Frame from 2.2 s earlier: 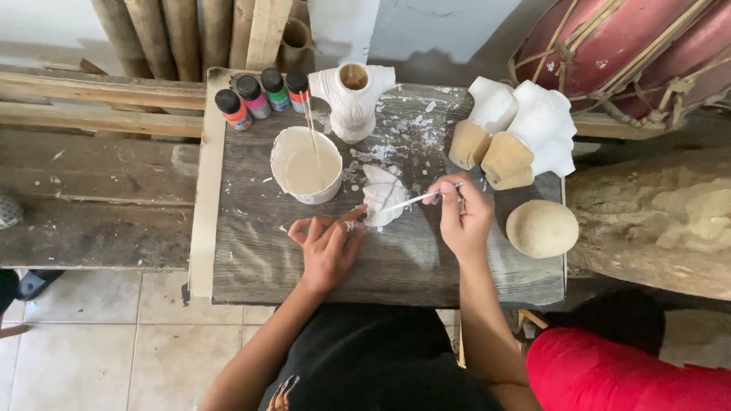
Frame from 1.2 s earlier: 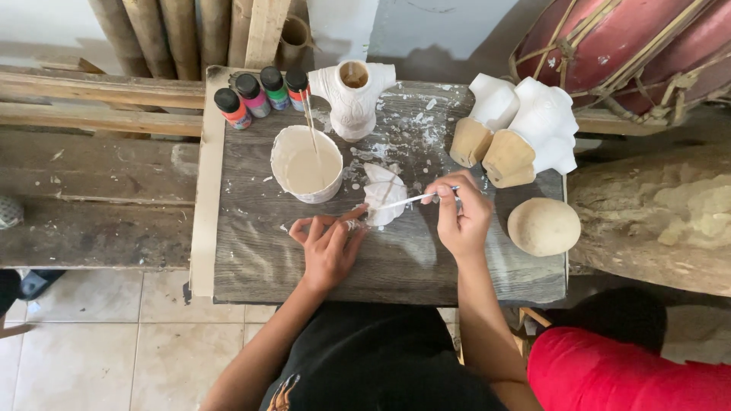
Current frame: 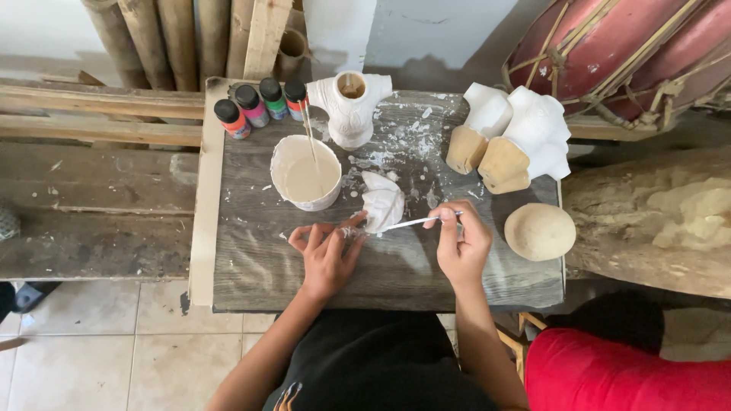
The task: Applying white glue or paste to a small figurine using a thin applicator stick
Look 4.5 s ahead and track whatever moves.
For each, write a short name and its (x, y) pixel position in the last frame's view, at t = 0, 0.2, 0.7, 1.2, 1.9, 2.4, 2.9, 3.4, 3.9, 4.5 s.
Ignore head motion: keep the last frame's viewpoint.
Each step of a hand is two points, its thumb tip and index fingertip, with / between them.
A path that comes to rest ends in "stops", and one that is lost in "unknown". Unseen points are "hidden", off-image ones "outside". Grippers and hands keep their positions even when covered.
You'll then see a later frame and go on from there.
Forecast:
thin white applicator brush: (420, 220) (420, 223) (430, 219) (433, 208) (440, 196) (438, 201) (439, 183) (455, 184) (447, 201) (446, 190)
left hand: (361, 236)/(351, 236) (363, 235)/(352, 236) (363, 234)/(352, 235) (361, 233)/(351, 237) (361, 232)/(353, 235) (360, 233)/(352, 235) (361, 232)/(354, 236) (357, 230)/(344, 228) (354, 229)/(333, 228) (360, 227)/(333, 222)
right hand: (448, 205)/(430, 220) (446, 210)/(430, 224) (464, 208)/(446, 221) (464, 193)/(448, 206) (478, 180)/(458, 194) (472, 184)/(454, 198) (472, 168)/(455, 181) (499, 170)/(476, 182) (486, 188)/(466, 198) (479, 182)/(461, 189)

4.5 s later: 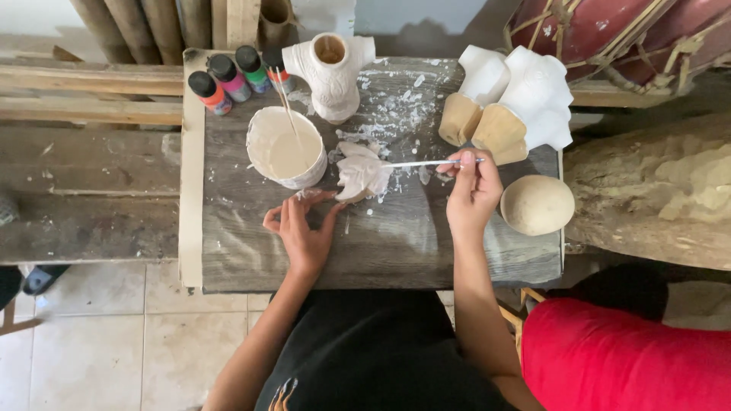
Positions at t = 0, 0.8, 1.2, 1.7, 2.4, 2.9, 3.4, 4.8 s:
thin white applicator brush: (433, 162) (423, 173) (432, 172) (432, 172) (438, 151) (453, 162) (461, 168) (473, 197)
small paste-coated figurine: (362, 172) (363, 170) (362, 171) (362, 171) (365, 175) (360, 175) (374, 175) (398, 205)
left hand: (346, 203)/(317, 199) (347, 202)/(320, 197) (347, 201)/(320, 198) (346, 203)/(323, 199) (346, 208)/(331, 212) (353, 208)/(332, 210) (357, 215)/(362, 214) (380, 189)/(386, 185)
right hand: (468, 153)/(450, 161) (458, 162)/(440, 171) (471, 164)/(451, 171) (471, 163)/(452, 171) (483, 147)/(462, 153) (496, 156)/(472, 164) (505, 165)/(480, 171) (516, 193)/(494, 200)

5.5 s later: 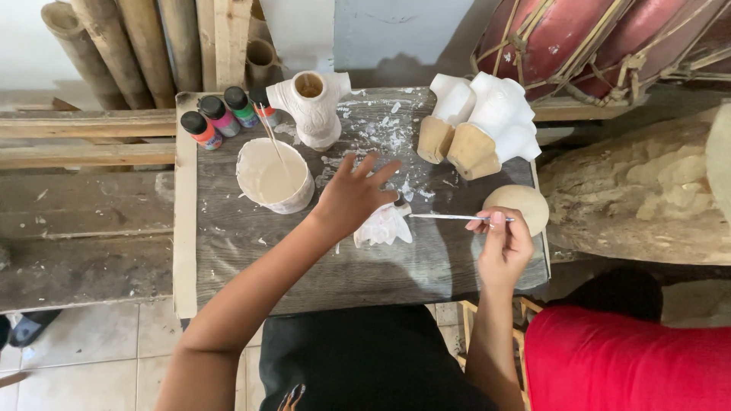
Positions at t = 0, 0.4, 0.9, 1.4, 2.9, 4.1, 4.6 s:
thin white applicator brush: (459, 217) (455, 214) (455, 198) (420, 179) (403, 223) (411, 213) (409, 213)
small paste-coated figurine: (384, 224) (383, 224) (386, 211) (372, 204) (361, 203) stops
left hand: (364, 203)/(383, 197) (352, 226)/(373, 199) (370, 239)/(358, 204) (366, 226)/(343, 212) (316, 232)/(310, 229) (295, 229)/(291, 232) (299, 228)/(294, 231)
right hand: (499, 210)/(479, 217) (497, 205)/(476, 214) (505, 191)/(486, 197) (463, 168)/(444, 177) (451, 211)/(440, 216) stops

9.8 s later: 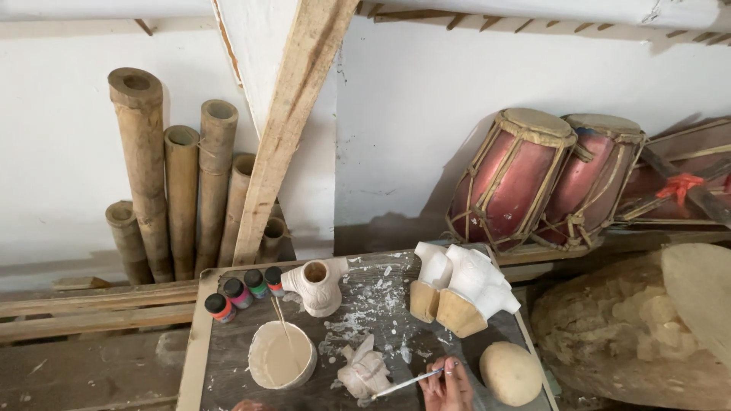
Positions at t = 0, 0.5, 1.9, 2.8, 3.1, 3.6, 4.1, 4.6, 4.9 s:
thin white applicator brush: (405, 384) (409, 366) (410, 354) (405, 353) (405, 359) stops
right hand: (447, 360)/(434, 370) (447, 350)/(437, 361) (445, 343)/(434, 351) (443, 341)/(431, 349) (445, 344)/(432, 351) (443, 341)/(430, 350) stops

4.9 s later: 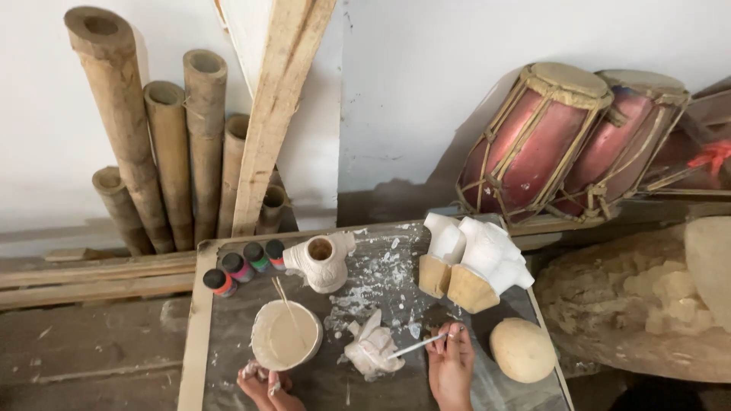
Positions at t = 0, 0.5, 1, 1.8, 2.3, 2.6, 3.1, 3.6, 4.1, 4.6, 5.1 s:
thin white applicator brush: (416, 346) (415, 355) (418, 349) (424, 344) (422, 340) (421, 343) (421, 342) (424, 337) (425, 336) (424, 348) (371, 381)
white cup of paste: (287, 335) (287, 335) (287, 335) (287, 335) (287, 335) (287, 335) (295, 341) (316, 336) (314, 332) (329, 341) (342, 357)
left hand: (271, 373)/(263, 369) (269, 371)/(263, 374) (266, 375)/(257, 376) (257, 376)/(240, 380) (215, 374)/(185, 378) (288, 386)/(223, 357) (328, 359)/(222, 349) (352, 375)/(253, 347) (346, 371)/(268, 328) (356, 372)/(299, 327) (355, 372)/(304, 338)
right hand: (456, 329)/(447, 337) (456, 329)/(447, 340) (460, 330)/(451, 341) (458, 330)/(457, 337) (457, 329)/(457, 334) (457, 330)/(457, 336) (457, 329)/(456, 336) (460, 330)/(457, 337) (461, 330)/(458, 336) (466, 336)/(459, 343) (387, 380)/(377, 379)

